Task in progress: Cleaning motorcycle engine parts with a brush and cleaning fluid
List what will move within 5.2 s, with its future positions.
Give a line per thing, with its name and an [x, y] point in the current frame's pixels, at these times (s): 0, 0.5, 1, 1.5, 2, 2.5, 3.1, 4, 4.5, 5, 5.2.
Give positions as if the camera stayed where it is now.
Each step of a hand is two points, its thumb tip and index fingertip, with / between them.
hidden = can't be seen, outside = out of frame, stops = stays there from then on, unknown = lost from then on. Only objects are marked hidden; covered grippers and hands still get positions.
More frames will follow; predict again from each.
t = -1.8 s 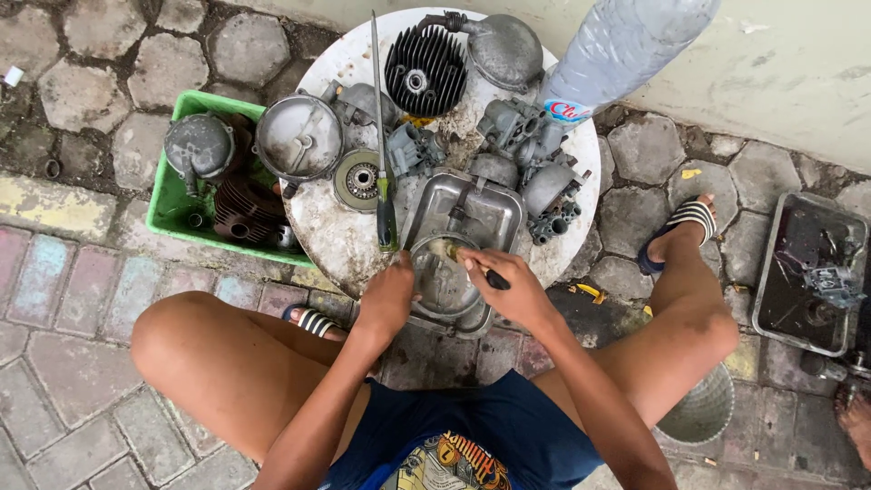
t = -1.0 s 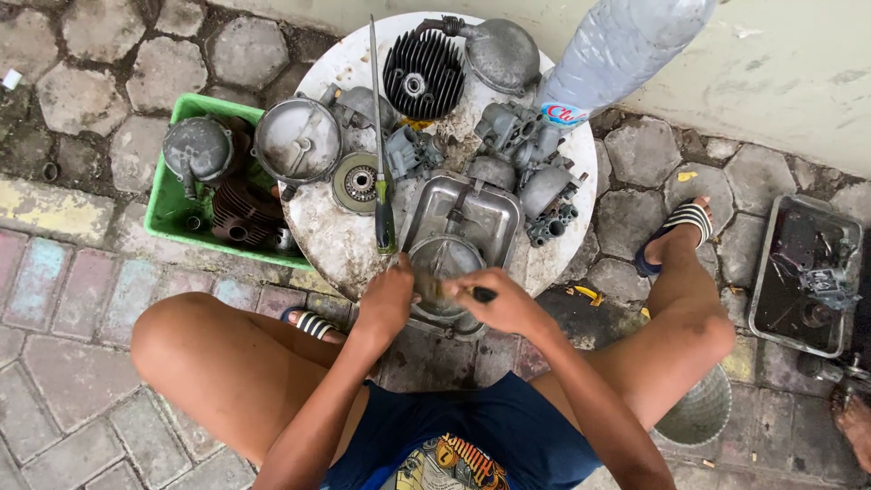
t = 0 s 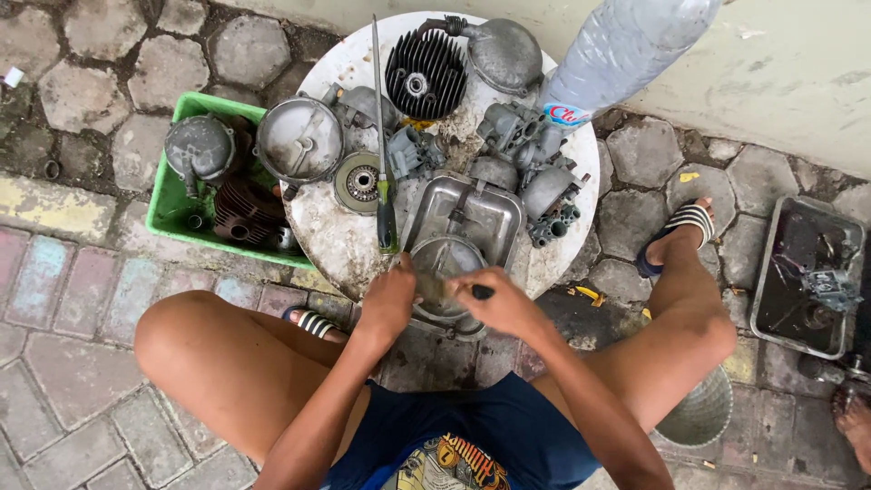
small black-handled brush: [460, 289] [464, 277] [477, 275] [468, 285] [476, 272] [466, 287] [465, 276] [472, 271] [470, 292] [480, 284] [487, 277]
right hand: [457, 290]/[449, 291] [458, 286]/[450, 289] [465, 281]/[455, 280] [460, 288]/[449, 290] [465, 278]/[455, 281] [461, 287]/[450, 281] [457, 283]/[445, 281] [460, 276]/[445, 267] [464, 297]/[454, 298] [473, 281]/[465, 288] [477, 275]/[471, 284]

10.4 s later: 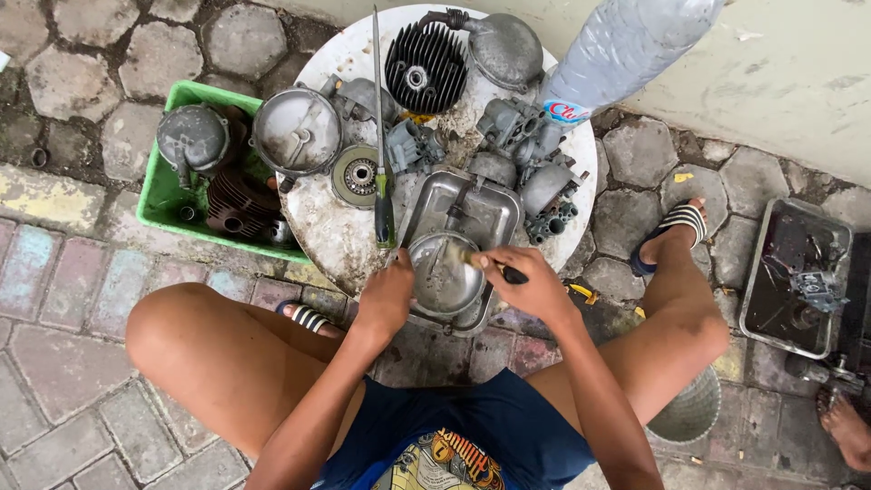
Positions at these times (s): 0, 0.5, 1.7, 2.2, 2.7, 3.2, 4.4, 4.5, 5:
right hand: [482, 267]/[477, 275] [478, 274]/[475, 285] [475, 269]/[484, 286] [475, 273]/[486, 293] [479, 269]/[481, 285] [480, 265]/[475, 276] [481, 275]/[476, 280] [481, 269]/[474, 273] [482, 266]/[485, 280]

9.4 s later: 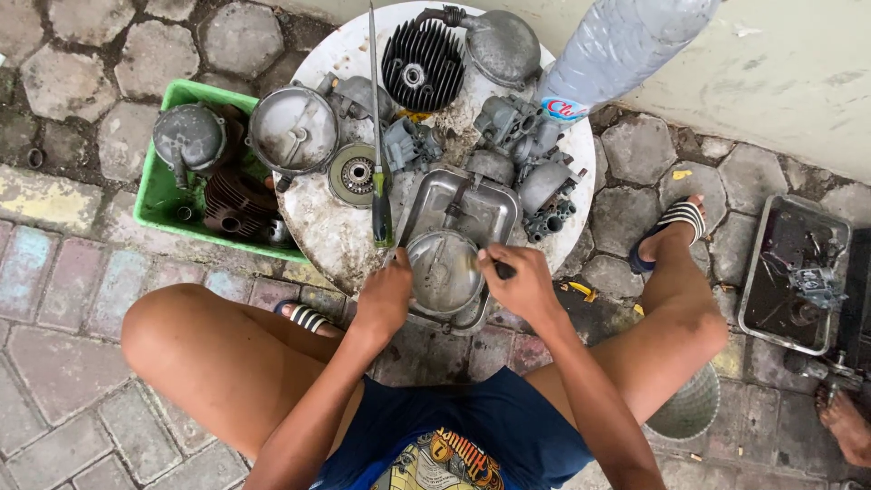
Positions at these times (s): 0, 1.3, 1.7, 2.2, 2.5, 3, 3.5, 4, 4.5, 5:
left hand: [410, 305]/[398, 258] [413, 307]/[401, 263] [411, 304]/[398, 259] [413, 305]/[400, 262] [411, 305]/[400, 264] [413, 306]/[402, 265] [418, 310]/[397, 268] [412, 281]/[397, 278] [402, 294]/[390, 283] [391, 303]/[386, 287]

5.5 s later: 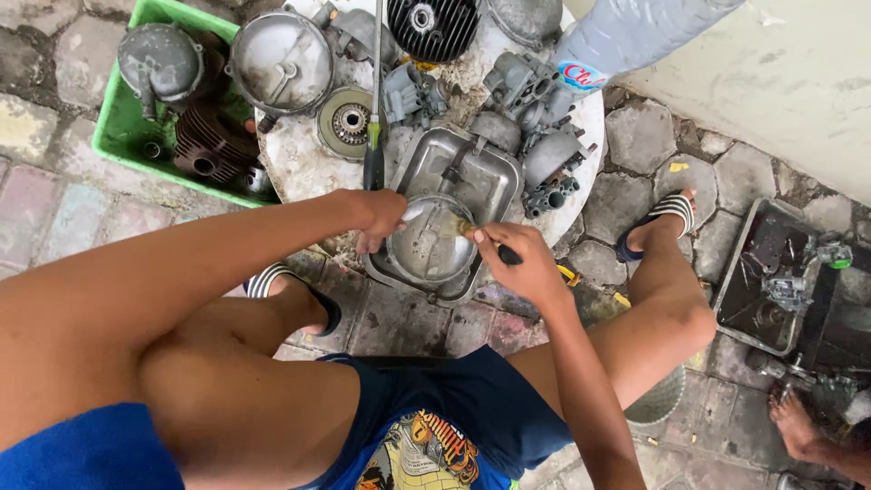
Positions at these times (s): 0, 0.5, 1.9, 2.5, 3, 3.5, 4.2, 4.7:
small black-handled brush: [489, 242] [491, 252] [465, 249] [468, 241] [458, 256] [461, 250] [465, 252] [468, 249]
left hand: [393, 245]/[388, 248] [413, 235]/[382, 253] [393, 239]/[392, 241] stops
right hand: [473, 231]/[469, 253] [473, 246]/[470, 266] [452, 249]/[448, 264] [454, 238]/[445, 251] [444, 250]/[441, 267] [455, 240]/[445, 253] [454, 243]/[449, 266] [453, 242]/[453, 265]

